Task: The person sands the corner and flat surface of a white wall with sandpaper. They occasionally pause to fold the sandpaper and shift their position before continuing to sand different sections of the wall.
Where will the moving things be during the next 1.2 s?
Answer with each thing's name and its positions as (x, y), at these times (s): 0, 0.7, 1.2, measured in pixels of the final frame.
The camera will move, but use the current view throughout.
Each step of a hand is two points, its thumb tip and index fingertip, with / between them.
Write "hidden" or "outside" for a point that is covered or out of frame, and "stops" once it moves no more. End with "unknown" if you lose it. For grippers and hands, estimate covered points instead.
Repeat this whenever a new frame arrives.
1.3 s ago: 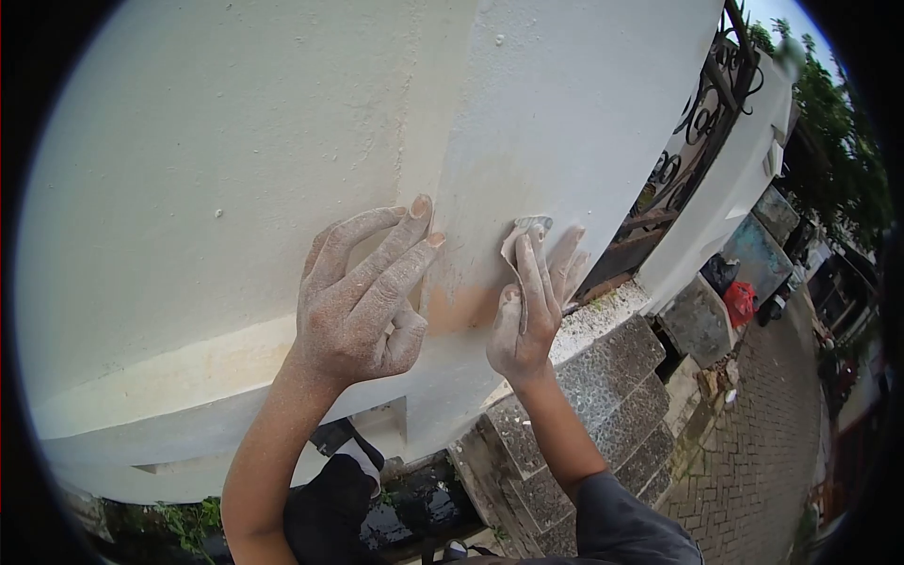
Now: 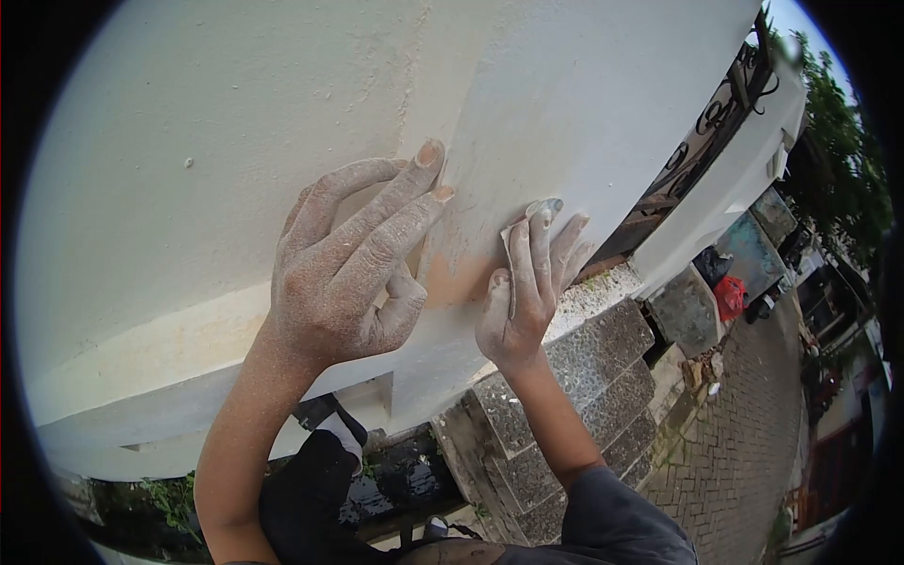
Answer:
folded piece of sandpaper: (531, 226) (550, 192) (494, 285)
left hand: (378, 265)/(442, 197) (390, 262)/(444, 189) (405, 241)/(442, 171)
right hand: (511, 274)/(513, 223) (504, 247)/(512, 197) (493, 308)/(488, 267)

